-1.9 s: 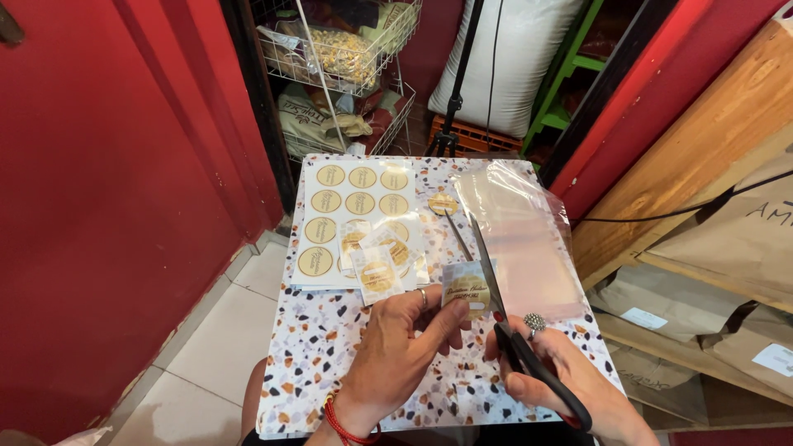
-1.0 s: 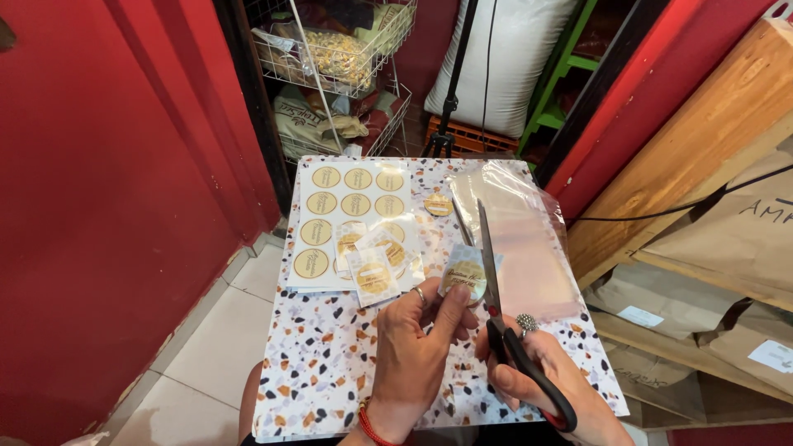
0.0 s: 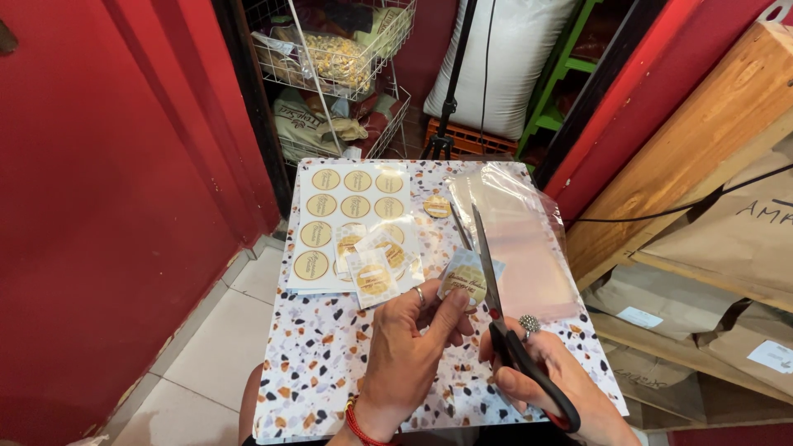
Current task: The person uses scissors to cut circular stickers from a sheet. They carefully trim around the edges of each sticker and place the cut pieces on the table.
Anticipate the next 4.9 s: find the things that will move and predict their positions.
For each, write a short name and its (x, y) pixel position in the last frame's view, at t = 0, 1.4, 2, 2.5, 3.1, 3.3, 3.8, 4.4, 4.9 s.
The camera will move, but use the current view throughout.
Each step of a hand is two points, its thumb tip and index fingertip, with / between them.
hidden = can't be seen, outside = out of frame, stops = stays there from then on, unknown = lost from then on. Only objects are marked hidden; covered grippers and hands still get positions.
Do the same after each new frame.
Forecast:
left hand: (465, 295)/(474, 313) (454, 308)/(465, 319) (466, 298)/(479, 310) (465, 301)/(472, 318) (466, 303)/(472, 323) (467, 305)/(470, 330) (463, 311)/(474, 323) (463, 312)/(470, 327) (466, 296)/(477, 313)

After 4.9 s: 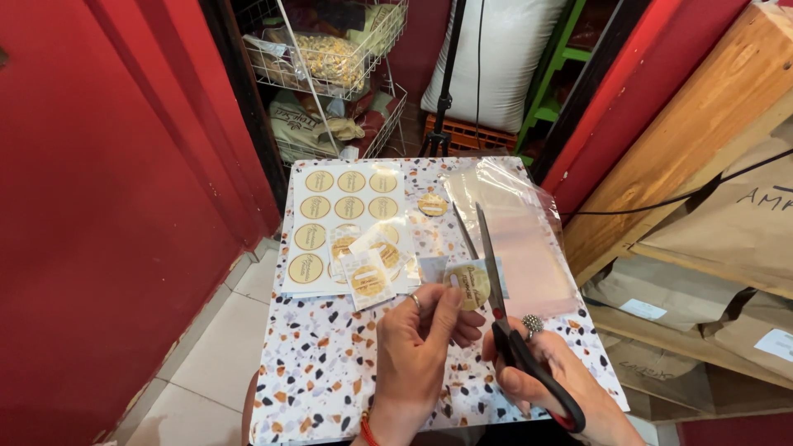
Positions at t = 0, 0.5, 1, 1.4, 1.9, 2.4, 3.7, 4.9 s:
sticker backing scrap: (432, 269) (441, 256) (451, 250) (449, 253) (448, 253) (441, 259) (445, 248) (453, 248)
left hand: (458, 294)/(470, 311) (456, 294)/(465, 304) (485, 292)/(491, 308) (484, 294)/(488, 309) (481, 302)/(486, 314) (474, 304)/(474, 326) (462, 294)/(471, 314) (466, 296)/(471, 317)

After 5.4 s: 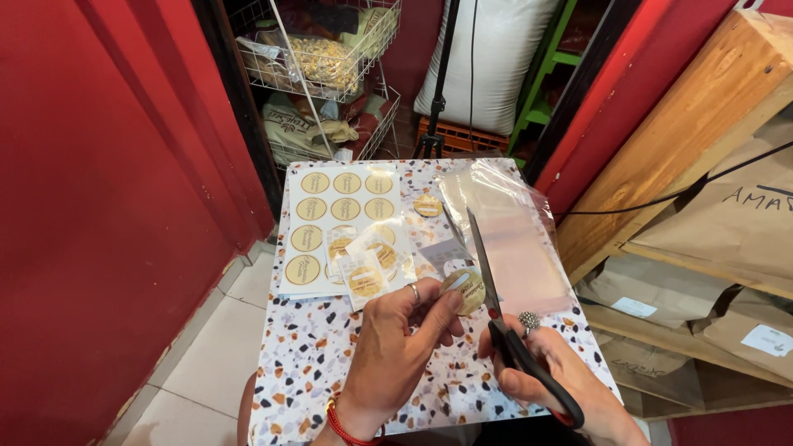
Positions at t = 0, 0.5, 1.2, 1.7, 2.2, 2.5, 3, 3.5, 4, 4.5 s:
round gold sticker: (463, 290) (462, 289) (466, 296) (465, 301) (466, 299) (458, 299) (461, 302) (464, 306) stops
right hand: (503, 379)/(482, 363) (500, 380)/(481, 364) (501, 384)/(483, 365) (511, 388)/(489, 362) (518, 385)/(493, 368) (507, 390)/(477, 361) (505, 387)/(478, 361) (515, 391)/(482, 366) (516, 392)/(491, 365) (515, 394)/(498, 369)

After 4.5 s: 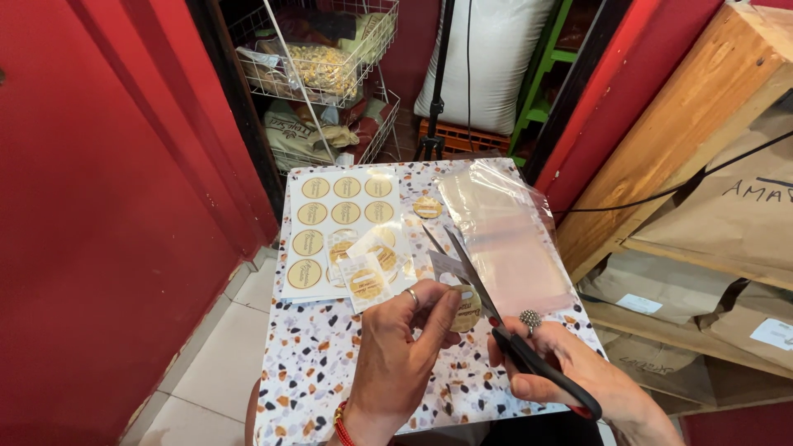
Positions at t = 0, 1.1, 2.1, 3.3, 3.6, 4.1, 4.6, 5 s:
black-handled scissors: (494, 320) (500, 317) (499, 309) (510, 313) (519, 313) (511, 333) (506, 275) (459, 269)
round gold sticker: (463, 308) (465, 307) (457, 298) (423, 277) (411, 238) (419, 194) stops
sticker backing scrap: (447, 265) (448, 266) (445, 268) (470, 305) (473, 303) (474, 330) (465, 267) (415, 249)
left hand: (460, 299)/(465, 311) (463, 300)/(467, 312) (455, 292)/(463, 298) (416, 276)/(420, 266) (397, 234)/(390, 237) (410, 200)/(395, 198) (420, 213)/(441, 229) (401, 254)/(403, 247)
right hand: (514, 389)/(498, 365) (526, 383)/(508, 365) (520, 363)/(524, 351) (554, 355)/(537, 364) (553, 363)/(538, 350) (567, 372)/(540, 334) (553, 311)/(524, 329) (499, 301)/(475, 326)

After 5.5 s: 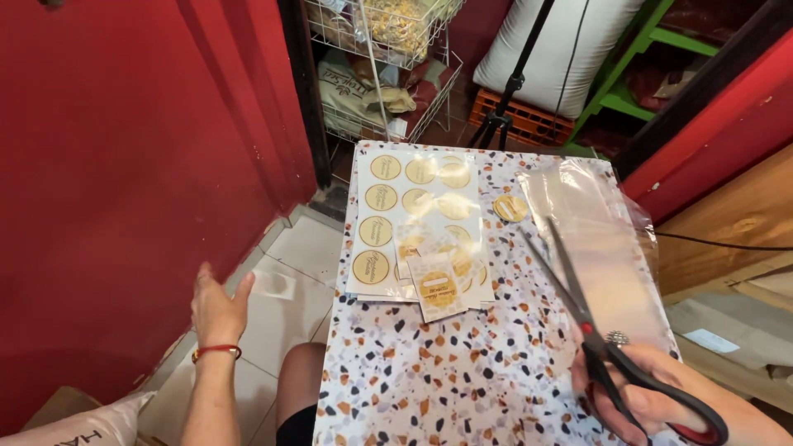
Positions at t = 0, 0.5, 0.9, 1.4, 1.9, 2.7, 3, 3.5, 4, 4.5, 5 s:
black-handled scissors: (587, 330) (637, 331) (578, 347) (522, 321) (534, 320) (538, 326) (532, 316) (530, 307) (529, 293) stops
gold sticker on square backing: (437, 287) (422, 289) (467, 224) (501, 243) (506, 251) (523, 253) (520, 257) (513, 248) (511, 231) stops
left hand: (248, 275)/(213, 266) (416, 303)/(402, 253) (445, 240)/(431, 227) (481, 261)/(483, 250) (483, 265)/(486, 256) (519, 271)/(514, 299) (516, 275)/(509, 303) (508, 268)/(500, 298) (507, 255)/(501, 278) (507, 260)/(500, 286) (506, 260)/(498, 288)
right hand: (627, 393)/(576, 390) (647, 404)/(603, 375) (590, 412)/(557, 393) (529, 399)/(493, 373) (541, 400)/(508, 369) (531, 393)/(518, 371) (524, 378)/(506, 363) (520, 369)/(502, 362) (516, 348)/(502, 347) (508, 347)/(495, 342) (504, 346)/(493, 340)

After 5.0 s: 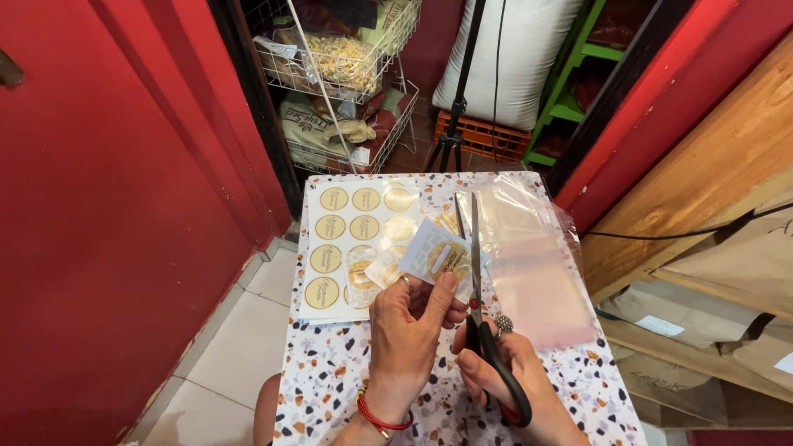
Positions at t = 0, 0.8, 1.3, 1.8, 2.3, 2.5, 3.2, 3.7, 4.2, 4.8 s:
black-handled scissors: (476, 306) (480, 307) (483, 308) (485, 309) (492, 311) (496, 312) (500, 315) (502, 318) stops
gold sticker on square backing: (441, 256) (444, 261) (445, 264) (447, 268) (451, 274) (455, 275) (458, 279) (462, 284) (464, 289) (464, 293)
left hand: (452, 279)/(451, 305) (455, 284)/(452, 306) (456, 288)/(455, 308) (457, 291)/(456, 310) (461, 298)/(463, 310) (464, 301)/(465, 310) (464, 305)/(461, 322) (462, 312)/(461, 326) stops
right hand: (461, 359)/(455, 354) (472, 361)/(465, 363) (474, 362)/(465, 354) (481, 365)/(468, 357) (489, 369)/(479, 363) (496, 371)/(484, 367) (502, 378)/(490, 370) (507, 380)/(493, 369) (515, 380)/(503, 368) (518, 381)/(512, 370)

